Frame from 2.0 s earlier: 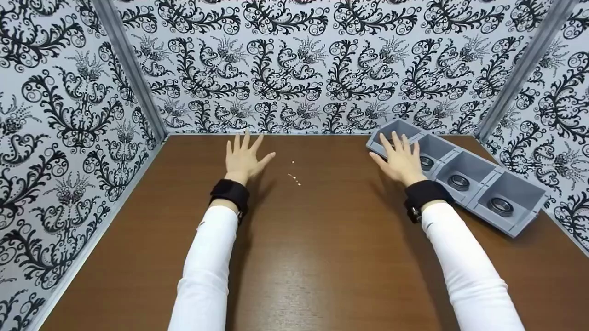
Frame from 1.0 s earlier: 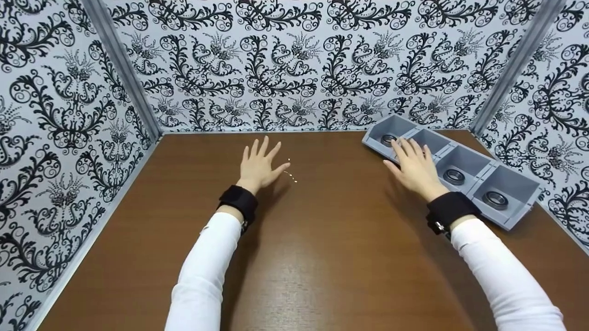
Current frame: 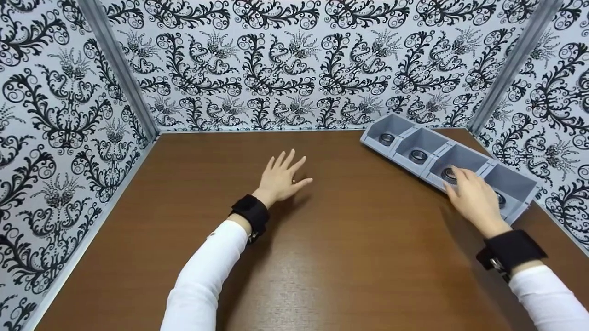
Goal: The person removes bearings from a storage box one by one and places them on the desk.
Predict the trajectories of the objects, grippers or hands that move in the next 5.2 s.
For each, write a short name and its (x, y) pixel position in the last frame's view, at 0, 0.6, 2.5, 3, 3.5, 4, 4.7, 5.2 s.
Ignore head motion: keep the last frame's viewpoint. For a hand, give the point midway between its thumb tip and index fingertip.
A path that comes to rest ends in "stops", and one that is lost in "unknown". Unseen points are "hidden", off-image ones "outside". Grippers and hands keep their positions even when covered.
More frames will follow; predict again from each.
gray four-compartment storage box: (445, 168) (445, 168) (446, 168) (446, 168) (445, 169) (436, 170) (421, 176) (415, 181)
black metal ring bearing: (498, 200) (498, 200) (493, 198) (493, 198) (491, 199) (486, 200) (475, 202) (470, 205)
right hand: (451, 177) (498, 190) (519, 214) (520, 214) (519, 215) (513, 215) (504, 213) (501, 213)

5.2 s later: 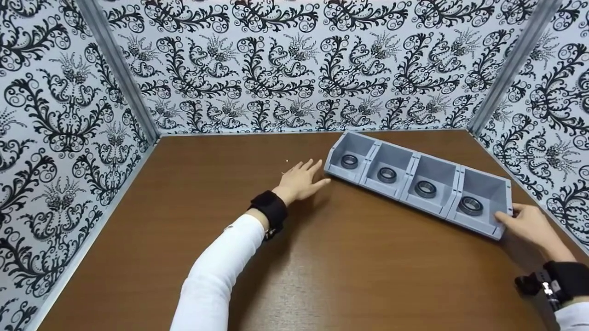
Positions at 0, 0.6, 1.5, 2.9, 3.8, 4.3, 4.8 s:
gray four-compartment storage box: (415, 182) (410, 186) (405, 191) (393, 190) (363, 187) (347, 187) (337, 189)
black metal ring bearing: (470, 206) (467, 208) (464, 210) (453, 207) (421, 199) (406, 196) (396, 196)
left hand: (327, 173) (326, 168) (323, 176) (309, 181) (280, 189) (265, 193) (255, 199)
right hand: (501, 214) (498, 215) (495, 219) (483, 211) (448, 202) (431, 198) (422, 195)

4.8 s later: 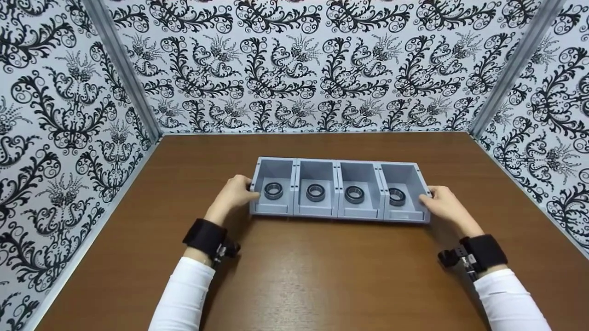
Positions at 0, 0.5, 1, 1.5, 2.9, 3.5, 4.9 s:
gray four-compartment storage box: (338, 188) (329, 191) (322, 193) stops
black metal ring bearing: (396, 197) (386, 197) (380, 198) stops
left hand: (255, 197) (246, 203) (240, 206) stops
right hand: (422, 196) (412, 196) (406, 198) (403, 199) (405, 192) (396, 189) (376, 202)

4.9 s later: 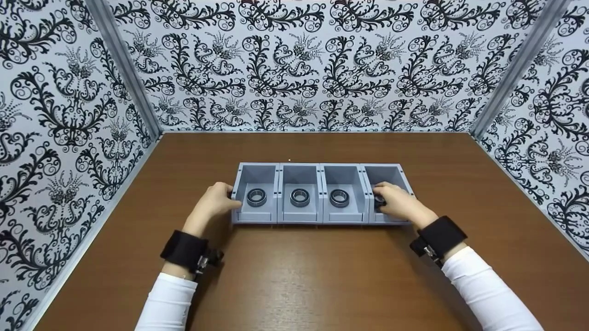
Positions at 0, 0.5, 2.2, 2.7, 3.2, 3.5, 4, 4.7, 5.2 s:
black metal ring bearing: (379, 200) (378, 199) (380, 195) (382, 193) (383, 191) (384, 189) (385, 186) (386, 182) (386, 180)
right hand: (378, 202) (377, 204) (379, 203) (379, 199) (380, 195) (380, 193) (381, 191) (380, 187) (380, 185)

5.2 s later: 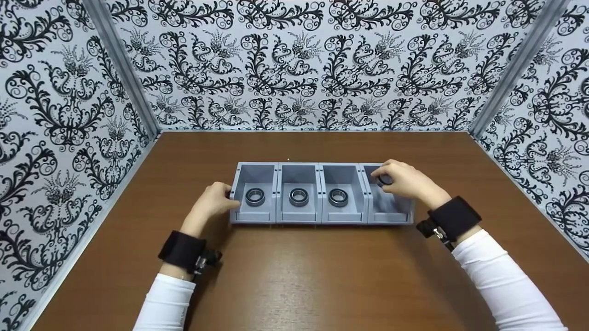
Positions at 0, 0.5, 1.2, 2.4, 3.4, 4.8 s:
black metal ring bearing: (385, 179) (386, 178) (390, 180) (396, 192) (399, 208) (403, 228)
right hand: (379, 184) (380, 184) (384, 186) (389, 198) (392, 215) (396, 236)

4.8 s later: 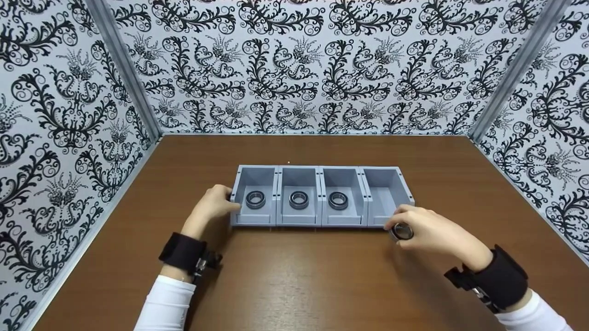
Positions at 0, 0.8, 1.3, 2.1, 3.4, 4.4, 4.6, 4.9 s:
black metal ring bearing: (402, 231) (404, 245) (403, 255) (402, 266) (401, 270) stops
right hand: (395, 239) (395, 254) (393, 265) (394, 277) stops

